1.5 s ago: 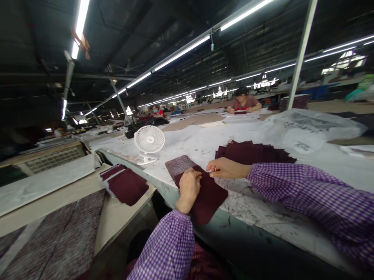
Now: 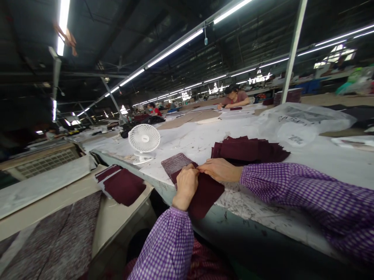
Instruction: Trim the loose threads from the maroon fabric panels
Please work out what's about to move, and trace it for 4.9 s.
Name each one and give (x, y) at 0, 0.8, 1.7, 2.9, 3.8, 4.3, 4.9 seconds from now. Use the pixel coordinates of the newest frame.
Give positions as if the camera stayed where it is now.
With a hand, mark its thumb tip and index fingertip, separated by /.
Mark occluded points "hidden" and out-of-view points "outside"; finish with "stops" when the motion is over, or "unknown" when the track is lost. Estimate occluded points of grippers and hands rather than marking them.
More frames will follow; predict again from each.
maroon fabric panel: (204, 194) (201, 193) (201, 193) (199, 193) (192, 197) (212, 162) (230, 161)
left hand: (197, 173)/(201, 175) (181, 182)/(185, 186) (173, 187)/(177, 187) (174, 186)/(176, 197) (169, 181)/(173, 183) (179, 173)/(188, 177) (182, 185)/(188, 185)
right hand: (204, 172)/(200, 174) (206, 173)/(194, 178) (201, 175)/(183, 183) (191, 183)/(184, 174) (186, 180)/(189, 183) (201, 144)/(205, 148) (198, 156)/(199, 162)

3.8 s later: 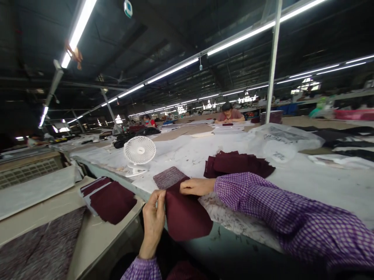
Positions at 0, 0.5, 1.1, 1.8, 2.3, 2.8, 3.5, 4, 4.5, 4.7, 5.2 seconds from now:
maroon fabric panel: (186, 212) (207, 176) (222, 175) hidden hidden hidden hidden hidden hidden hidden hidden
maroon fabric panel: (170, 180) (170, 180) (170, 180) (173, 185) (183, 183) (208, 158) (188, 214) (193, 205) (198, 207) stops
left hand: (164, 194)/(168, 197) (175, 186)/(183, 190) (177, 199)/(182, 198) (177, 201)/(177, 197) (177, 194)/(178, 194) (180, 189)/(178, 189) (175, 201)/(171, 189) (190, 184)/(188, 179) (191, 184)/(192, 184) (190, 185)/(194, 183) (193, 185)/(197, 188)
right hand: (181, 193)/(184, 197) (196, 158)/(200, 162) (193, 170)/(194, 175) (183, 192)/(182, 194) (189, 173)/(191, 175) (202, 144)/(203, 146) (194, 193)/(183, 180) (199, 188)/(186, 179) (200, 189)/(189, 181) (199, 184)/(192, 180) (202, 185)/(199, 187)

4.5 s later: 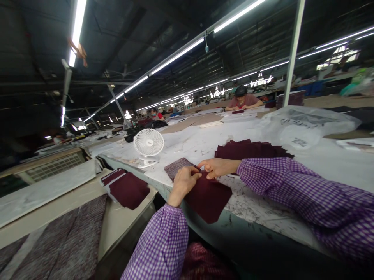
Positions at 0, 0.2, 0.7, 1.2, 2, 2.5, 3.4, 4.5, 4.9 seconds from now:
left hand: (199, 174)/(201, 174) (199, 175)/(203, 173) (201, 175)/(206, 178) (202, 173)/(205, 176) (191, 181)/(197, 180) (190, 181)/(196, 185) (175, 190)/(180, 190) (180, 189)/(182, 181) (183, 193)/(186, 185)
right hand: (209, 178)/(197, 171) (208, 174)/(201, 170) (211, 175)/(208, 177) (209, 169)/(203, 171) (210, 173)/(202, 175) (211, 175)/(199, 180) (203, 177)/(189, 184) (205, 177)/(188, 180) (202, 175)/(200, 173)

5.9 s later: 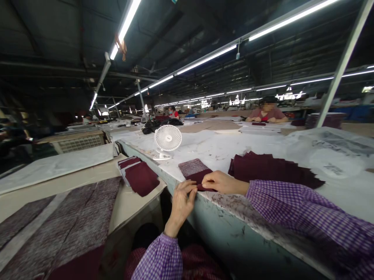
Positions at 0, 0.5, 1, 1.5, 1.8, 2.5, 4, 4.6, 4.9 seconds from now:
maroon fabric panel: (198, 173) (204, 176) (214, 162) (213, 176) (206, 196) (213, 204) stops
left hand: (196, 188)/(200, 188) (198, 188)/(201, 182) (201, 181)/(198, 177) (195, 173)/(196, 169) (197, 187)/(191, 176) (208, 177)/(209, 174) (206, 183)/(212, 185) (200, 185)/(205, 188) (193, 189)/(197, 189)
right hand: (202, 186)/(205, 190) (212, 166)/(217, 172) (220, 154)/(226, 158) (214, 169)/(214, 172) (210, 179)/(205, 163) (217, 186)/(206, 173) unknown

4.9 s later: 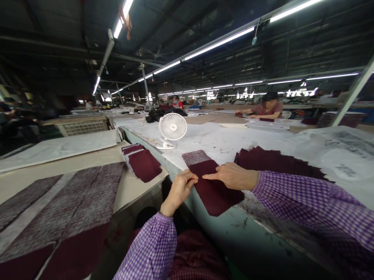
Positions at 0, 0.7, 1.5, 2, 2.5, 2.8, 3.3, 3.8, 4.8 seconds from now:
maroon fabric panel: (219, 194) (219, 193) (219, 192) (254, 162) (264, 165) (263, 171) hidden hidden hidden
maroon fabric panel: (200, 163) (200, 163) (200, 163) (200, 163) (200, 163) (208, 162) (207, 166) (201, 164) (199, 164)
left hand: (197, 179)/(201, 179) (195, 181)/(196, 186) (197, 178)/(198, 186) (213, 187)/(209, 180) (202, 176)/(206, 177) (205, 170)/(208, 171) (200, 179)/(200, 176) (197, 179)/(199, 176) (196, 181)/(199, 177)
right hand: (221, 176)/(203, 176) (219, 175)/(199, 178) (215, 178)/(207, 165) (249, 146)/(253, 153) (267, 145)/(265, 145) (230, 156)/(224, 153) (215, 173)/(213, 173) (208, 180)/(208, 183) (204, 187)/(206, 186)

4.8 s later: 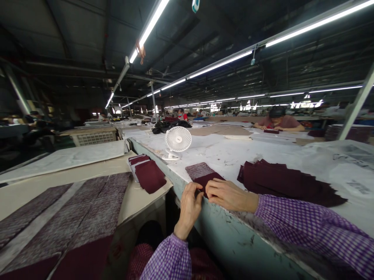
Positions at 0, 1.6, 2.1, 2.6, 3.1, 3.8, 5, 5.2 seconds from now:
maroon fabric panel: (204, 177) hidden (221, 199) (219, 196) (223, 201) stops
left hand: (200, 193)/(203, 189) (204, 186)/(202, 182) (209, 184)/(207, 176) (204, 190)/(198, 174) (215, 177)/(214, 176) (218, 182)/(224, 181) (218, 184)/(222, 186) (209, 185)/(215, 186)

